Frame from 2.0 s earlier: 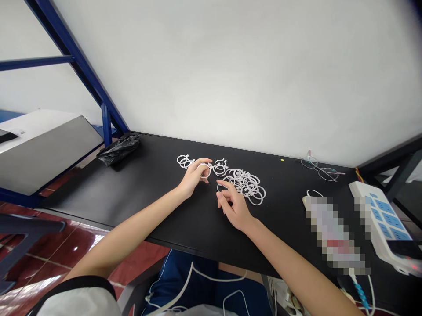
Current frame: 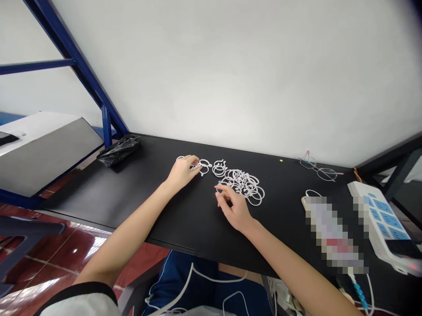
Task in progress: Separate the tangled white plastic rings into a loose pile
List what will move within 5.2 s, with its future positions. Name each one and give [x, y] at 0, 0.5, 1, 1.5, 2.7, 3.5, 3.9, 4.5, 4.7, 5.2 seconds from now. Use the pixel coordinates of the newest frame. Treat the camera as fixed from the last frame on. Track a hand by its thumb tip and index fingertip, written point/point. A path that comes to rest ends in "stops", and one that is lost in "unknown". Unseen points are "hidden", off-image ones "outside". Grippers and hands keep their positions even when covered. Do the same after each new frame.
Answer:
white plastic ring: [222, 189] [222, 189] [222, 189] [222, 189] [221, 185] [217, 186] [218, 182] stops
left hand: [202, 167]/[201, 165] [207, 170]/[206, 162] [218, 186]/[221, 184] [217, 194]/[221, 191] [217, 183]/[222, 185] [222, 187]/[210, 190] [223, 188]/[212, 189] [223, 187]/[215, 185] [223, 186]/[225, 181] [220, 196]/[225, 183]
right hand: [219, 194]/[214, 189] [222, 191]/[219, 189] [219, 192]/[217, 190] [221, 191]/[219, 194] [223, 189]/[220, 190] [225, 189]/[221, 188] [226, 189]/[225, 185] [225, 190]/[221, 189] stops

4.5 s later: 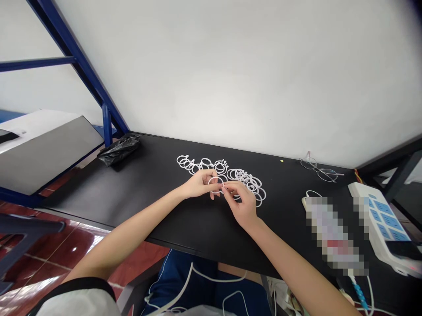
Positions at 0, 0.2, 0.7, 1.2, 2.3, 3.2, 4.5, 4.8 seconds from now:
white plastic ring: [216, 184] [217, 184] [217, 182] [215, 185] [218, 191] [217, 189] [198, 167] [197, 167]
left hand: [224, 187]/[216, 184] [223, 186]/[225, 181] [221, 195]/[225, 183] [224, 189]/[221, 192] [216, 182]/[219, 194] [221, 180]/[220, 194] [192, 158]/[205, 161] [193, 160]/[204, 162]
right hand: [226, 190]/[222, 189] [227, 188]/[224, 188] [227, 188]/[225, 188] [226, 191]/[223, 196] [225, 191]/[227, 204] [226, 190]/[227, 204] [225, 191]/[224, 201] [225, 191]/[224, 201]

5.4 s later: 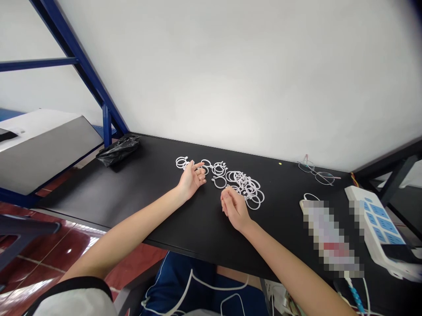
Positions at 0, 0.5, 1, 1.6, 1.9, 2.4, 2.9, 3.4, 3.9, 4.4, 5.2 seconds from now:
small cluster of white rings: [220, 169] [220, 169] [220, 169] [220, 169] [220, 170] [227, 175] [233, 179] hidden hidden hidden hidden
left hand: [194, 161]/[203, 164] [213, 170]/[217, 171] [221, 175]/[224, 177] [220, 174]/[221, 168] [224, 187]/[227, 177] [225, 194]/[230, 184] [227, 201]/[235, 195] [228, 196]/[234, 187] [227, 200]/[232, 188] [227, 200]/[232, 188] [226, 197]/[231, 187]
right hand: [223, 192]/[223, 202] [223, 192]/[223, 202] [224, 193]/[223, 202] [224, 192]/[223, 202] [224, 193]/[222, 202] [223, 193]/[222, 201] [223, 193]/[223, 201] [249, 181]/[247, 176] [247, 181]/[249, 175] [252, 174]/[256, 174] [254, 173]/[259, 175]

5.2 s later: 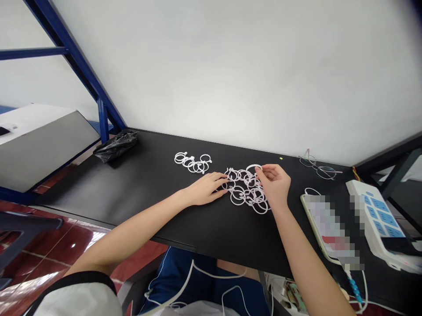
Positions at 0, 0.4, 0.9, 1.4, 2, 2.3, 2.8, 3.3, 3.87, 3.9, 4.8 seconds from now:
white plastic ring: [254, 170] [250, 177] [246, 177] [236, 175] [229, 176] [226, 180] [224, 177] [223, 178] [222, 178] [222, 178] [192, 160]
left hand: [227, 192]/[231, 182] [226, 191]/[230, 184] [229, 193]/[230, 185] [229, 192]/[228, 184] [224, 174]/[225, 172] [228, 183]/[228, 173] [226, 189]/[225, 174] [225, 189]/[224, 176] [224, 189]/[224, 175] [224, 189]/[225, 175] [202, 165]/[197, 156]
right hand: [255, 168]/[261, 170] [250, 173]/[252, 175] [253, 177]/[250, 171] [239, 176]/[241, 175] [234, 181]/[234, 172] [234, 181]/[235, 180] [237, 180]/[235, 178] [237, 181]/[235, 179] [236, 181]/[234, 180] [237, 180]/[234, 180] [246, 173]/[241, 175]

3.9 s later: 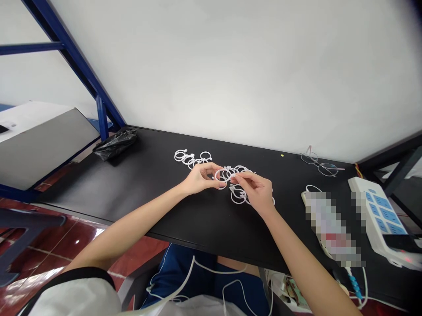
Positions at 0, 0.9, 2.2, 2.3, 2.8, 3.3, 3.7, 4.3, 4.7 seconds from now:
white plastic ring: [222, 176] [192, 157] hidden hidden hidden hidden hidden hidden hidden
white plastic ring: [220, 182] [220, 182] [220, 182] [220, 182] [229, 180] [226, 180] [227, 183] [224, 172] [224, 173]
left hand: [224, 187]/[225, 173] [202, 162]/[197, 153] [225, 196]/[224, 181] [225, 195]/[226, 182] [225, 181]/[224, 186] [222, 175]/[224, 179] [226, 181]/[221, 190] [221, 170]/[219, 178] [226, 185]/[229, 170]
right hand: [237, 178]/[234, 178] [246, 170]/[241, 172] [245, 170]/[242, 171] [245, 170]/[242, 171] [244, 171]/[240, 172] [232, 181]/[230, 178] [231, 181]/[227, 176] [234, 180]/[231, 177] [235, 179]/[232, 177]

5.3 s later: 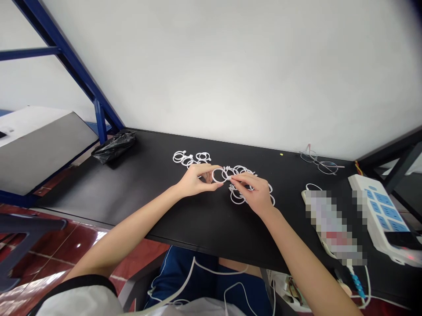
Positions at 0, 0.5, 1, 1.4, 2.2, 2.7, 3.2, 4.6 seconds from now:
white plastic ring: [220, 176] [219, 176] [219, 177] [220, 177] [220, 179] [194, 160] [194, 161] hidden
left hand: [222, 185]/[223, 172] [222, 185]/[223, 171] [222, 185]/[223, 173] [223, 184]/[224, 172] [223, 188]/[223, 175] [202, 164]/[195, 162] [201, 164]/[193, 162] [216, 176]/[215, 172]

